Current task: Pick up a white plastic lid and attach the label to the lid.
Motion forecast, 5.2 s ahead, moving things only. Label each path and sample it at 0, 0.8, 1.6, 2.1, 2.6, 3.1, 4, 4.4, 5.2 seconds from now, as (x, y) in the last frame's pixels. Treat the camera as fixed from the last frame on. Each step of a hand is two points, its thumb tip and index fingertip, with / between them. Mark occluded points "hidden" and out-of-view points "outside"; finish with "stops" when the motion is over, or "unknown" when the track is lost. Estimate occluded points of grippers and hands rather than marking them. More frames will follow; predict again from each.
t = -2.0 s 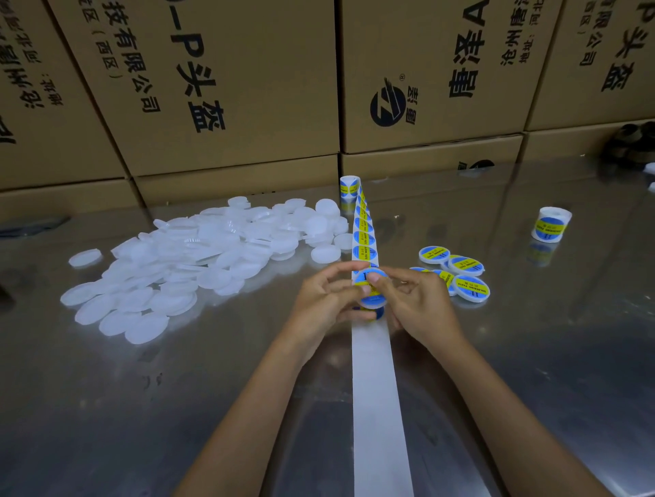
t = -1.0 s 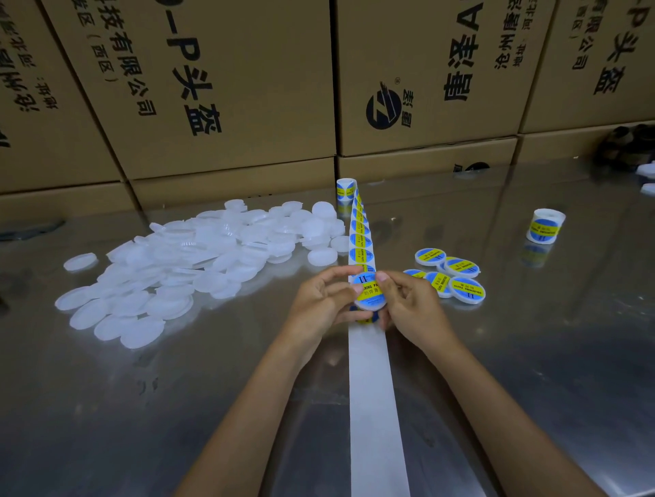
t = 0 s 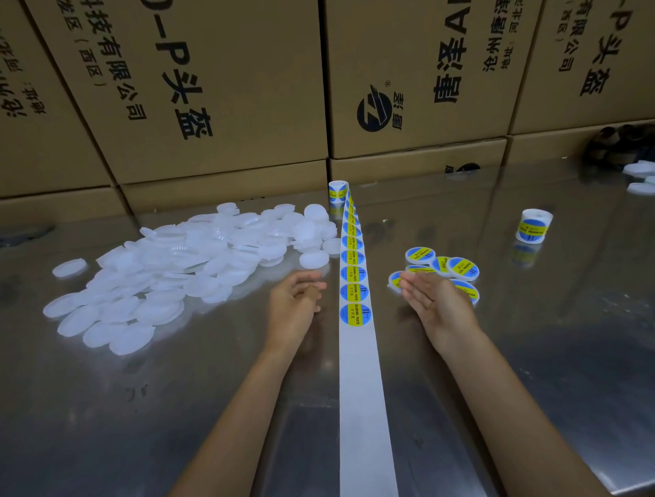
white plastic lid: hidden hidden (340, 290) (325, 279) (330, 284) (332, 291) (359, 288) (359, 288) (358, 279)
strip of blue and yellow labels: (356, 326) (356, 326) (357, 331) (347, 333) (347, 335) (346, 333) (340, 336) stops
left hand: (309, 288)/(319, 276) (314, 260)/(316, 260) (335, 286)/(339, 277) (319, 281)/(319, 273) (324, 284)/(328, 276) (327, 289)/(334, 284) (340, 289)/(356, 276) (343, 288)/(358, 277) (343, 277)/(359, 269)
right hand: (419, 276)/(409, 271) (371, 282)/(365, 283) (354, 290)/(353, 290) (349, 325)/(346, 307) (351, 328)/(345, 316) (360, 298)/(363, 284) (353, 288)/(366, 273) (352, 289)/(364, 276) (354, 274)/(383, 303)

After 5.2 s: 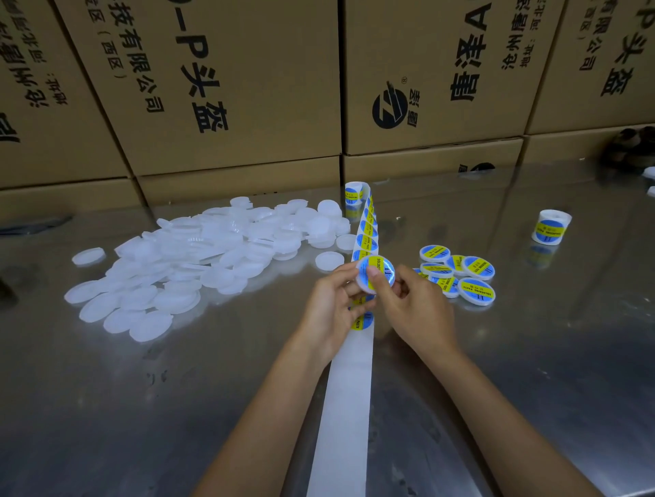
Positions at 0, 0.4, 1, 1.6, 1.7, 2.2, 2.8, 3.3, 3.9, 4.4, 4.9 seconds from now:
white plastic lid: (376, 275) (374, 286) (364, 287) (372, 288) (370, 287) (377, 282) (376, 283) (369, 286) (377, 276) (509, 261) (509, 261)
left hand: (361, 272)/(376, 264) (375, 296)/(376, 265) (360, 263)/(357, 268) (375, 274)/(370, 268) (371, 271)/(371, 265) (378, 281)/(376, 259) (366, 278)/(369, 263) (364, 278)/(358, 272) (368, 282)/(365, 258) (316, 289)/(322, 269) (328, 266)/(330, 258)
right hand: (373, 269)/(400, 299) (388, 266)/(387, 294) (362, 278)/(380, 302) (385, 265)/(389, 296) (383, 265)/(386, 293) (391, 259)/(390, 289) (393, 267)/(400, 304) (362, 277)/(365, 294) (388, 266)/(395, 303) (427, 271)/(417, 275) (356, 305)/(361, 289)

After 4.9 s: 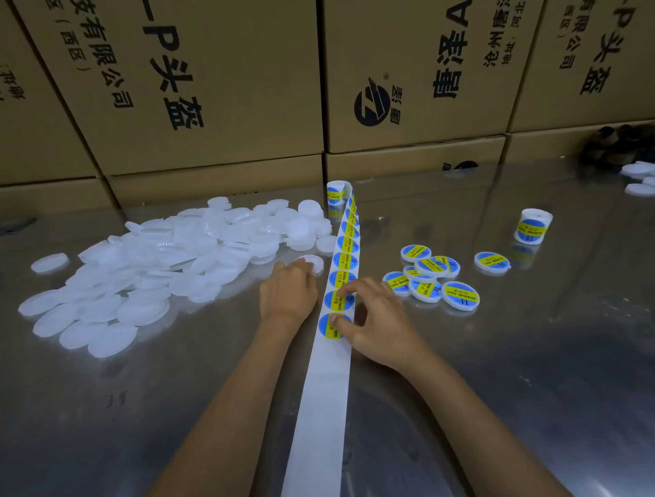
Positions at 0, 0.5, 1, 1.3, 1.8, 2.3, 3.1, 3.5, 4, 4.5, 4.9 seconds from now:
white plastic lid: (312, 264) (311, 268) (302, 288) (307, 287) (312, 279) (319, 288) (350, 291) (350, 291) (350, 292) (349, 287) (347, 278)
left hand: (306, 270)/(309, 262) (310, 276)/(306, 267) (282, 282)/(292, 281) (303, 275)/(310, 275) (310, 276)/(316, 281) (318, 286)/(322, 289) (340, 287)/(353, 286) (339, 288)/(352, 285) (339, 288)/(351, 285) (335, 284)/(350, 282) (333, 278)/(352, 275)
right hand: (334, 312)/(339, 295) (331, 316)/(335, 299) (336, 319)/(336, 302) (339, 322)/(341, 309) (335, 322)/(330, 309) (350, 293)/(348, 284) (349, 290)/(357, 281) (349, 289)/(357, 280) (349, 290)/(356, 281) (346, 288)/(354, 267) (341, 280)/(358, 298)

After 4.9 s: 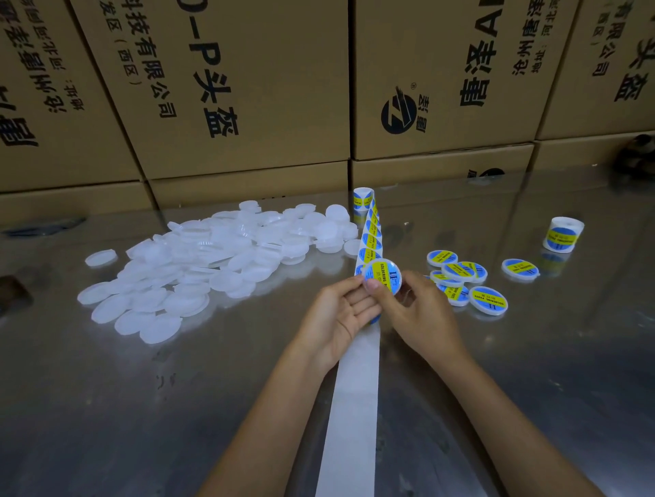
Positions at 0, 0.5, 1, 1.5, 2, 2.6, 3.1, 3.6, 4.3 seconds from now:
white plastic lid: (382, 278) (376, 293) (375, 289) (377, 286) (380, 292) (366, 292) (370, 287) (373, 283) (458, 282)
left hand: (365, 279)/(382, 277) (381, 301)/(378, 269) (377, 288)/(372, 264) (369, 277)/(364, 274) (386, 292)/(372, 276) (360, 273)/(363, 275) (373, 288)/(366, 269) (338, 265)/(352, 269) (333, 286)/(346, 282)
right hand: (373, 280)/(388, 298) (390, 278)/(394, 308) (376, 284)/(373, 297) (366, 287)/(366, 274) (394, 273)/(405, 314) (369, 290)/(384, 309) (379, 277)/(398, 312) (374, 281)/(378, 312) (423, 288)/(415, 281)

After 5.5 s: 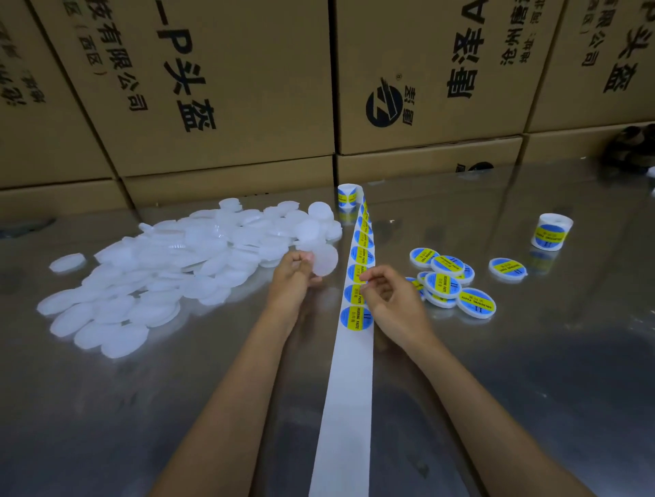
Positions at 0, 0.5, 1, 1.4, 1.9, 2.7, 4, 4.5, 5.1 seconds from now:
white plastic lid: (321, 259) (318, 287) (323, 286) (331, 294) (347, 289) (360, 295) (355, 301) (348, 293) (349, 302)
strip of blue and yellow labels: (355, 324) (353, 333) (349, 336) (347, 338) (355, 340) stops
left hand: (310, 257)/(314, 261) (315, 286)/(322, 280) (319, 284)/(326, 278) (325, 290)/(333, 285) (333, 287)/(348, 281) (343, 292)/(362, 285) (349, 308)/(354, 271) (342, 283)/(337, 275) (354, 294)/(350, 278)
right hand: (365, 287)/(361, 280) (355, 296)/(357, 280) (348, 331)/(349, 312) (345, 329)/(344, 314) (356, 292)/(364, 282) (354, 294)/(364, 286) (376, 281)/(378, 303) (341, 296)/(346, 276) (369, 275)/(354, 291)

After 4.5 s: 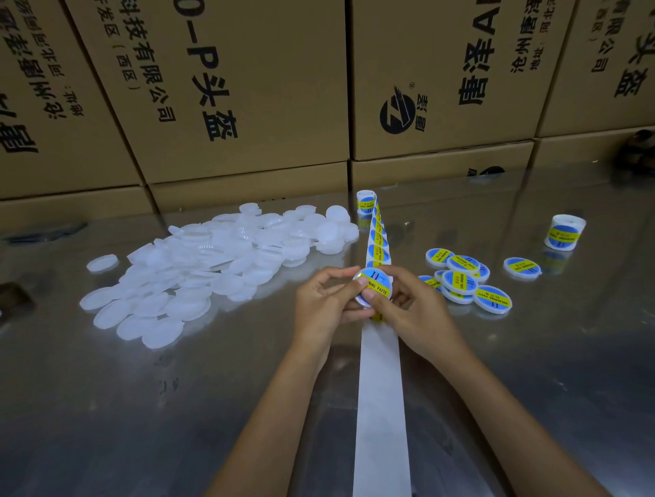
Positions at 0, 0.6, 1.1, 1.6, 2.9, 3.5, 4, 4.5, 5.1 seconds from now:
white plastic lid: (372, 287) (374, 295) (376, 298) (362, 288) (467, 261) stops
white plastic lid: hidden hidden hidden hidden hidden hidden (326, 249) (355, 274) (361, 285)
strip of blue and yellow labels: (380, 331) (380, 331) (380, 331) (380, 331) (380, 331) (384, 310) (382, 313) (378, 326) (373, 329)
left hand: (366, 279)/(361, 271) (378, 289)/(373, 274) (368, 278)/(378, 274) (362, 280)/(352, 276) (341, 297)/(347, 277) (322, 255)/(319, 232) (325, 253)/(323, 255) (342, 272)/(344, 277) (349, 279)/(351, 287)
right hand: (365, 291)/(369, 272) (392, 271)/(377, 286) (373, 283)/(383, 295) (370, 282)/(369, 288) (432, 280)/(424, 282) (400, 281)/(390, 285) (398, 281)/(390, 282) (373, 313)/(373, 288) (368, 319)/(371, 305)

